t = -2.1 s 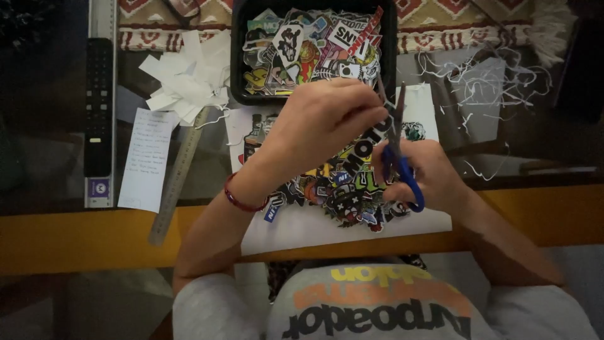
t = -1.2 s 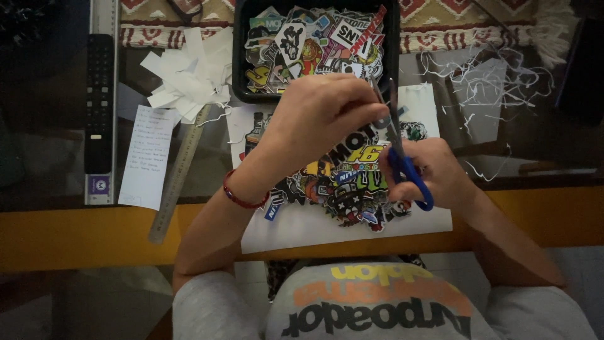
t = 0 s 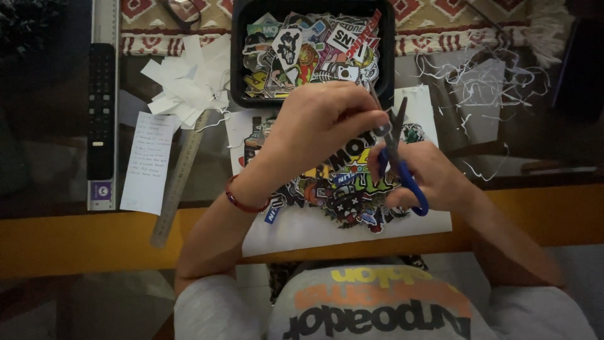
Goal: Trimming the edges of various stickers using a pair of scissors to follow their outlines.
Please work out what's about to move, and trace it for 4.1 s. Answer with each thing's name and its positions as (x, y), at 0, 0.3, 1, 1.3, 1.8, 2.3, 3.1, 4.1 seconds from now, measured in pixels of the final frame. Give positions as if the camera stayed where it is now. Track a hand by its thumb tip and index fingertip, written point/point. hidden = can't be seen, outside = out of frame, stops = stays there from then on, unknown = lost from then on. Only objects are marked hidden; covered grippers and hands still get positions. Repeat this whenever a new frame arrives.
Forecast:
blue-handled scissors: (392, 153) (395, 153) (395, 152) (395, 151) (405, 150) (411, 150) (408, 151) (405, 149)
black MOTUL lettering sticker: (359, 145) (364, 147) (367, 147) (369, 147) (405, 148) (403, 145) (403, 155) (449, 150)
left hand: (384, 117)/(377, 118) (388, 120)/(379, 119) (388, 119)/(377, 122) (387, 119)/(377, 123) (394, 130)/(386, 124) (389, 118)/(388, 132) (386, 119)/(389, 128) (407, 123)/(405, 140)
right hand: (387, 202)/(373, 174) (391, 200)/(374, 176) (391, 198)/(371, 173) (391, 195)/(374, 170) (401, 193)/(377, 171) (393, 189)/(381, 178) (382, 184)/(377, 170) (378, 182)/(372, 164)

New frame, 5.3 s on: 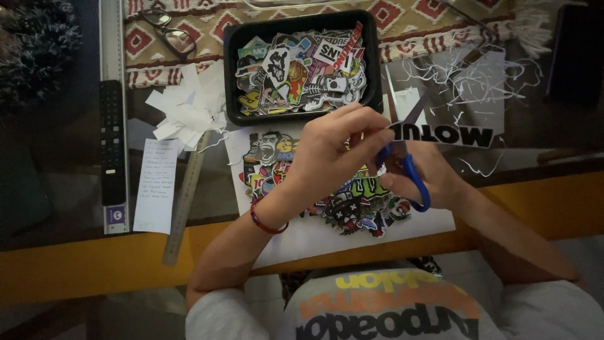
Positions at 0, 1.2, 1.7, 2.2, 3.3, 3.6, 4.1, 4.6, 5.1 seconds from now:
black MOTUL lettering sticker: (441, 134) (400, 157) (383, 157) (379, 154) (393, 142) (383, 133) (357, 110) (375, 131) (371, 126)
left hand: (385, 133)/(391, 131) (374, 122)/(380, 120) (365, 124)/(367, 126) (366, 124)/(365, 126) (377, 131)/(380, 134) (369, 126)/(377, 128) (356, 107)/(362, 103) (370, 120)/(375, 119) (364, 115)/(372, 113)
right hand: (375, 179)/(391, 181) (374, 179)/(376, 175) (375, 186)/(376, 178) (372, 185)/(380, 181) (379, 170)/(384, 166) (376, 172)/(385, 164) (377, 172)/(380, 169) (372, 176)/(374, 162) (374, 176)/(376, 163)

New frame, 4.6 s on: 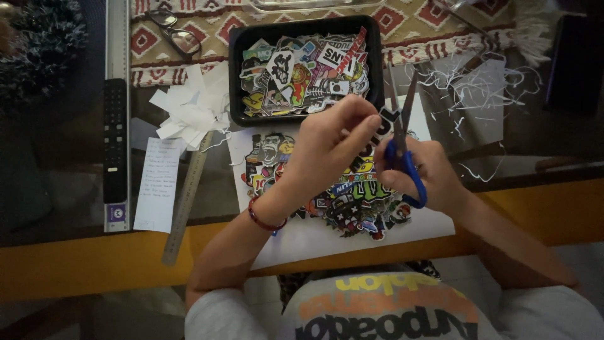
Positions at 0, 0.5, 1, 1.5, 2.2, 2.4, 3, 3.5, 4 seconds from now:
blue-handled scissors: (399, 144) (400, 145) (396, 147) (398, 147) (393, 153) (393, 153) (394, 153) (462, 96) (419, 120)
black MOTUL lettering sticker: (378, 134) (374, 129) (370, 116) (378, 115) (364, 128) (364, 128) (363, 128) (361, 117) (374, 144)
left hand: (374, 123)/(378, 122) (369, 117)/(376, 116) (363, 114)/(370, 113) (371, 118)/(380, 118) (379, 127)/(384, 126) (382, 128)/(383, 126) (381, 126)/(383, 126) (378, 121)/(376, 125) (384, 149)/(372, 152)
right hand: (374, 179)/(376, 165) (377, 179)/(378, 166) (378, 182)/(379, 171) (382, 179)/(382, 170) (369, 197)/(371, 173) (368, 197)/(372, 173) (371, 194)/(374, 173) (459, 115)/(436, 113) (391, 146)/(389, 141)

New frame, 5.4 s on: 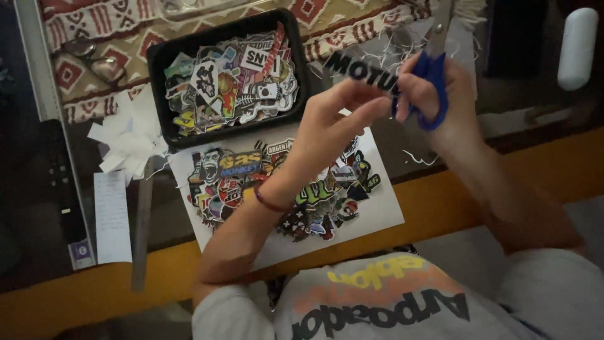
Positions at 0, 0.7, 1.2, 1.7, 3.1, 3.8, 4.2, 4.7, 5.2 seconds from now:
blue-handled scissors: (434, 54) (375, 114) (372, 114) (373, 116) (371, 118) (375, 116) (378, 122) (381, 112) (380, 109)
black MOTUL lettering sticker: (364, 74) (329, 64) (340, 59) (339, 60) (339, 60) (326, 68) (326, 76) (334, 108) (335, 108)
left hand: (384, 109)/(385, 101) (341, 84)/(349, 89) (348, 92)/(346, 94) (347, 92)/(344, 96) (344, 91)/(341, 100) (345, 97)/(341, 111) (342, 94)/(354, 116) (348, 103)/(355, 124) (352, 102)/(358, 126)
right hand: (400, 77)/(395, 83) (355, 155)/(366, 124) (367, 168)/(362, 136) (366, 173)/(362, 142) (366, 173)/(363, 142) (371, 171)/(369, 142) (373, 177)/(375, 145) (378, 167)/(374, 144) (378, 169)/(365, 144)

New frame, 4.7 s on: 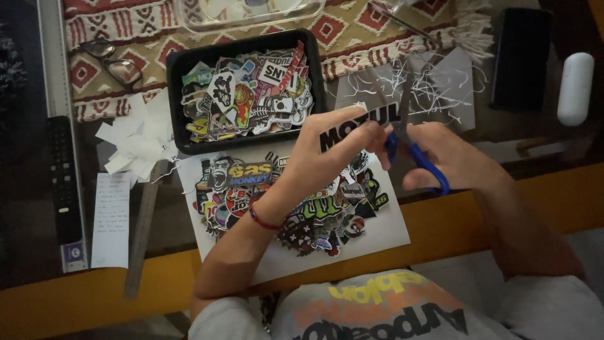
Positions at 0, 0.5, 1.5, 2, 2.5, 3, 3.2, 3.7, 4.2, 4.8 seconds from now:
blue-handled scissors: (400, 131) (401, 129) (401, 132) (443, 100) (437, 105) (440, 92) (395, 124) (387, 138) stops
black MOTUL lettering sticker: (360, 126) (362, 126) (365, 124) (372, 140) (392, 99) (378, 80) (360, 71) (366, 77) (365, 75) (363, 80)
left hand: (375, 122)/(379, 141) (380, 121)/(382, 144) (380, 121)/(383, 138) (390, 141)/(382, 151) (383, 130)/(382, 129) (372, 123)/(370, 129) (362, 114)/(358, 125) (368, 119)/(366, 125) (366, 116)/(361, 125) (373, 120)/(373, 129)
right hand: (397, 185)/(390, 162) (399, 187)/(383, 161) (386, 182)/(381, 162) (400, 123)/(403, 126) (397, 128)/(398, 133) (408, 114)/(399, 111) (382, 169)/(369, 142) (382, 186)/(365, 156) (381, 187)/(368, 159) (385, 186)/(371, 159)

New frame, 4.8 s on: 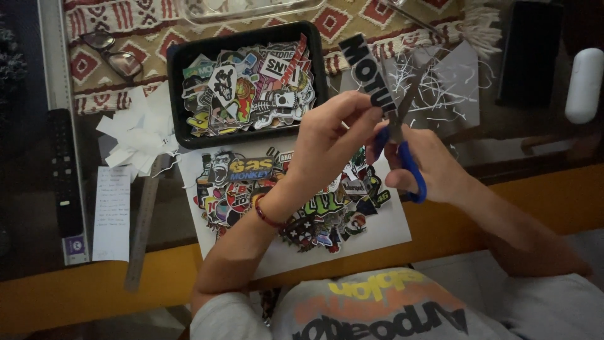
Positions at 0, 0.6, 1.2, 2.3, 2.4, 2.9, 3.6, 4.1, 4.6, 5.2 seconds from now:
blue-handled scissors: (394, 133) (394, 133) (393, 135) (393, 132) (393, 132) (393, 131) (389, 133) (384, 142) stops
black MOTUL lettering sticker: (368, 75) (367, 71) (367, 69) (365, 66) (365, 66) (365, 66) (379, 62) (404, 83) (405, 97) (401, 92)
left hand: (378, 116)/(377, 125) (367, 111)/(377, 110) (367, 111)/(376, 114) (367, 113)/(376, 117) (365, 112)/(375, 118) (365, 112)/(374, 115) (356, 104)/(366, 107) (364, 114)/(367, 113) (359, 116)/(359, 115) (362, 114)/(357, 118)
right hand: (389, 184)/(374, 155) (384, 185)/(370, 150) (380, 186)/(372, 156) (380, 180)/(378, 157) (379, 178)/(378, 157) (377, 176)/(379, 158) (373, 178)/(379, 159) (370, 193)/(370, 162) (375, 195)/(370, 166) (379, 195)/(374, 170)

